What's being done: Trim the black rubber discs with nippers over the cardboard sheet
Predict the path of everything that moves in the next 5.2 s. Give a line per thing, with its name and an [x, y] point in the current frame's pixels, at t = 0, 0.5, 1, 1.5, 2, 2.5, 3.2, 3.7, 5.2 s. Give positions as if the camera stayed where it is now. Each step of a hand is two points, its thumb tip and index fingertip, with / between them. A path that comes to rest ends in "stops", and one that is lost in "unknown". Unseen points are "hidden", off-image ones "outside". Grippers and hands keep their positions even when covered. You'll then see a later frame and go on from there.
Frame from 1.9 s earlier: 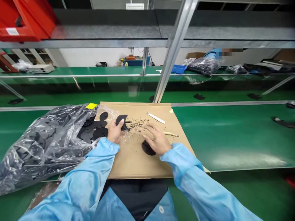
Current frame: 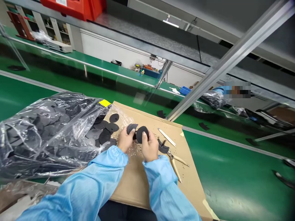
cream-handled nippers: [175, 161] [175, 161] [179, 154] [145, 140] [148, 139] [147, 140] [147, 142] [148, 144] [162, 136]
black rubber disc stack on a sprue: [132, 129] [130, 130] [132, 130] [132, 130] [133, 131] [134, 131] [132, 134] [135, 137] [133, 127]
bunch of loose black rubber discs: [142, 134] [141, 141] stops
left hand: [135, 130]/[132, 128] [134, 129]/[131, 127] [135, 129]/[133, 128] [135, 128]/[133, 128] [136, 129]/[132, 129] [136, 130]/[132, 129] [133, 127]/[134, 128] [140, 130]/[139, 130] [138, 129]/[133, 128]
right hand: [142, 133]/[140, 129] [173, 144]/[173, 138] [176, 157]/[176, 148] [143, 141]/[145, 135] [145, 140]/[146, 134] [148, 142]/[145, 136] [143, 143]/[142, 137] [142, 145]/[139, 140] [141, 143]/[140, 135]

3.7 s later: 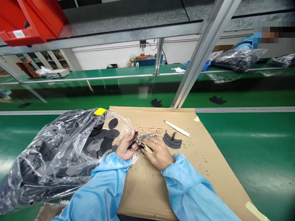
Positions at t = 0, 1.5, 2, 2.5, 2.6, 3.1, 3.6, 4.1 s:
cream-handled nippers: [145, 146] [161, 133] stops
black rubber disc stack on a sprue: [133, 140] [134, 128] [143, 135] [143, 137] [143, 138] [145, 140] stops
left hand: [136, 131]/[137, 131] [134, 130]/[132, 129] [143, 135]/[144, 131] [146, 138]/[144, 133] [145, 139]/[144, 133] [146, 143]/[145, 137] [142, 138]/[143, 137] [143, 140]/[145, 137]
right hand: [143, 147]/[139, 142] [145, 144]/[142, 135] [149, 136]/[151, 137] [148, 137]/[151, 137] [147, 138]/[151, 139] [147, 141]/[153, 151] [148, 142]/[143, 139] [148, 144]/[143, 142]

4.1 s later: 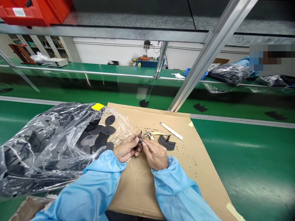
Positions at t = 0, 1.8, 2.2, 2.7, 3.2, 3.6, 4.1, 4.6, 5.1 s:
cream-handled nippers: [155, 134] [155, 134] [150, 135] [148, 133] [145, 136] [145, 138] [152, 135] [148, 139] [138, 142]
black rubber disc stack on a sprue: [139, 140] [91, 99] stops
black rubber disc stack on a sprue: [144, 103] [145, 100] [132, 133] [128, 129] [129, 132] [130, 133] [132, 127] [133, 132] [132, 136]
left hand: [139, 138]/[142, 136] [142, 99]/[139, 96] [134, 128]/[130, 124] [135, 128]/[132, 122] [136, 129]/[133, 121] [137, 131]/[133, 122] [136, 128]/[132, 122] [132, 126]/[130, 124] [134, 128]/[133, 128]
right hand: [144, 143]/[139, 140] [146, 137]/[142, 136] [148, 138]/[151, 129] [147, 135]/[147, 126] [144, 139]/[144, 130] [145, 141]/[142, 133] [148, 136]/[149, 129] [144, 140]/[144, 132] [137, 145]/[136, 137]

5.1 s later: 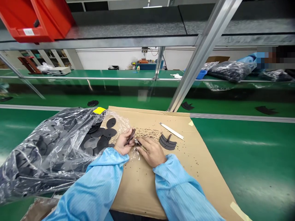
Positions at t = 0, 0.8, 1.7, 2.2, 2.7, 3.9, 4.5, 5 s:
cream-handled nippers: [138, 143] [140, 145] [153, 136] stops
black rubber disc stack on a sprue: [131, 136] [134, 139] hidden hidden [137, 132] [136, 133] [137, 136] [140, 123]
loose black rubber disc: hidden hidden [107, 136] [109, 126] [142, 132] hidden hidden hidden
right hand: [138, 146]/[136, 138] [140, 147]/[137, 139] [112, 136]/[109, 135] [113, 128]/[109, 124] [145, 131]/[145, 128] [140, 137]/[137, 132] [142, 137]/[140, 132] unknown

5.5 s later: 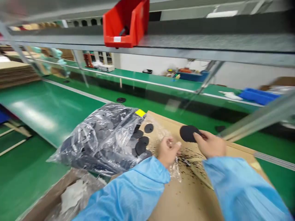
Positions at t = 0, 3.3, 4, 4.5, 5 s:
black rubber disc stack on a sprue: [189, 133] hidden [191, 118] stops
black rubber disc stack on a sprue: [220, 129] hidden [176, 146] [175, 147] [174, 148]

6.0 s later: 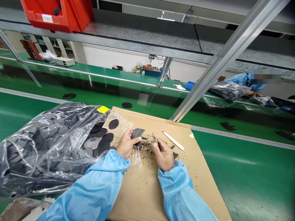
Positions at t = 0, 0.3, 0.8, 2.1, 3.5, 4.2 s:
cream-handled nippers: [155, 141] [145, 155] [146, 149] [147, 148] hidden hidden
loose black rubber disc: hidden hidden hidden hidden [131, 142] [144, 140]
left hand: [143, 137]/[137, 129] [142, 136]/[136, 131] [135, 133]/[138, 131] [138, 132]/[137, 131] unknown
right hand: [152, 145]/[152, 138] [139, 160]/[140, 147] [142, 151]/[144, 141] [145, 150]/[147, 141] [129, 138]/[133, 132] [148, 139]/[149, 140]

